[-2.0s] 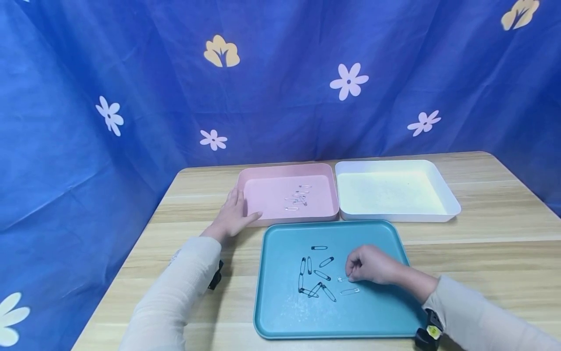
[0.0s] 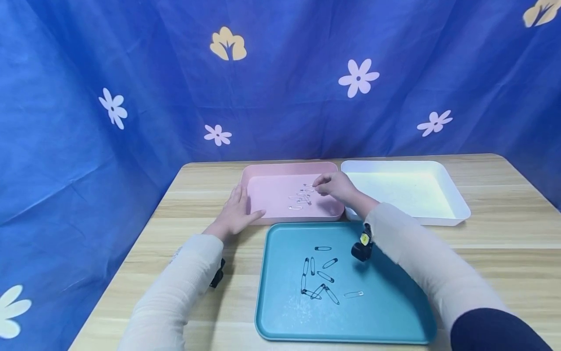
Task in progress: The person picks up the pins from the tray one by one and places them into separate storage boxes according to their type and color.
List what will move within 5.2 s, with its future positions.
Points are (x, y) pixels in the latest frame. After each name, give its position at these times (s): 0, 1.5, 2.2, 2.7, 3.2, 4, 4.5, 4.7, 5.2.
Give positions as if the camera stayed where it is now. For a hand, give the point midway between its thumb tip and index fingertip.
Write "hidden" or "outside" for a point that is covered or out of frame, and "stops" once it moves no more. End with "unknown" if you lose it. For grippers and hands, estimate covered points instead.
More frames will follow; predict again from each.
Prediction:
right hand: (300, 189) (292, 183) (298, 190) (308, 200) (318, 219) (333, 266) (339, 288) (341, 295) (346, 298)

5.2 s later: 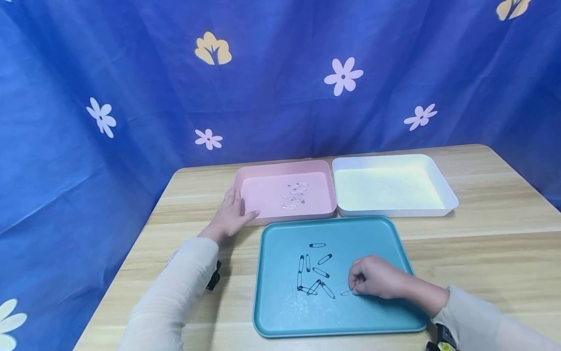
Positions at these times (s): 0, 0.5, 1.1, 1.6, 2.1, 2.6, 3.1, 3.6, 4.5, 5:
silver safety pin: (347, 292) (350, 284) (332, 248) (321, 217) (301, 195) (292, 187) (288, 187) (287, 186) hidden hidden
right hand: (340, 293) (336, 284) (317, 246) (306, 218) (290, 199) (283, 192) (279, 192) (278, 192) (280, 188) (296, 188)

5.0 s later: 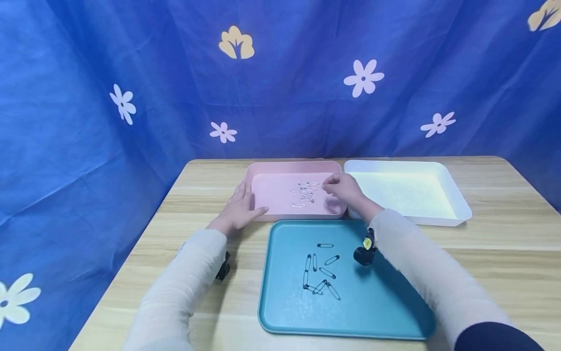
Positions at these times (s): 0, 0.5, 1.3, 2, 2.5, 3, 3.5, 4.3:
left hand: (242, 194) (241, 194) (248, 191) (267, 207) (284, 221) (301, 232) (310, 240) (309, 247)
right hand: (308, 187) (331, 186) (375, 191) (411, 195) (422, 197) (425, 196) unknown

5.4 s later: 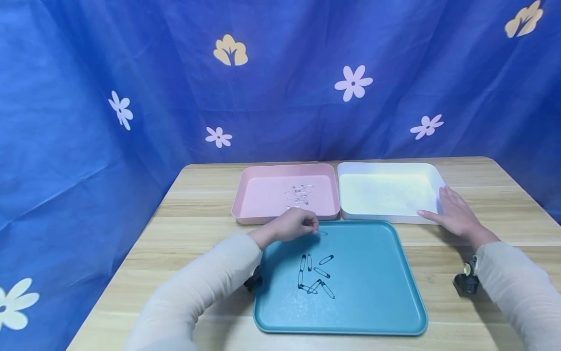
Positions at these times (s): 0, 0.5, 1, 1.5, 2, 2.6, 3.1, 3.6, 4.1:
black safety pin: (322, 233) (338, 206) (352, 192) (369, 191) (380, 195) (380, 199) stops
left hand: (303, 233) (321, 207) (335, 191) (352, 191) (363, 195) (363, 200) (365, 195) (361, 196) (346, 203)

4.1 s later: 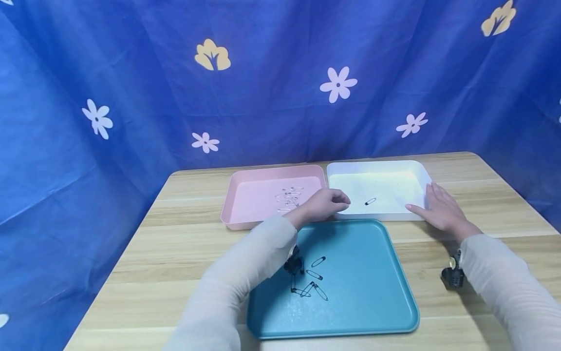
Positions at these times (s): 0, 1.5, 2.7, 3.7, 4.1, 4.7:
black safety pin: (294, 267) (294, 267) (294, 266) (309, 245) (324, 224) (350, 203)
left hand: (336, 205) (284, 251) (279, 263) (289, 243) (307, 223) (331, 205)

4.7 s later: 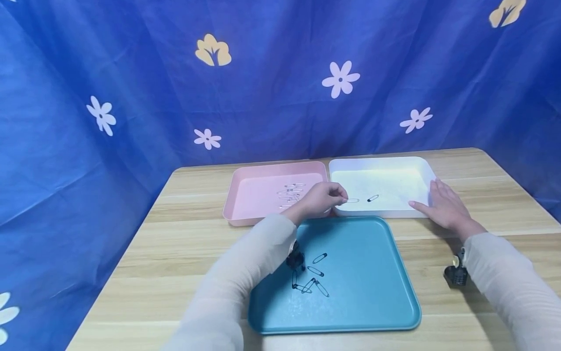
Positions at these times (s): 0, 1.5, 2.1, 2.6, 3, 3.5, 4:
black safety pin: (352, 200) (369, 188) stops
left hand: (332, 201) (351, 191) (349, 191) (350, 192) (351, 186) (345, 185) (337, 196)

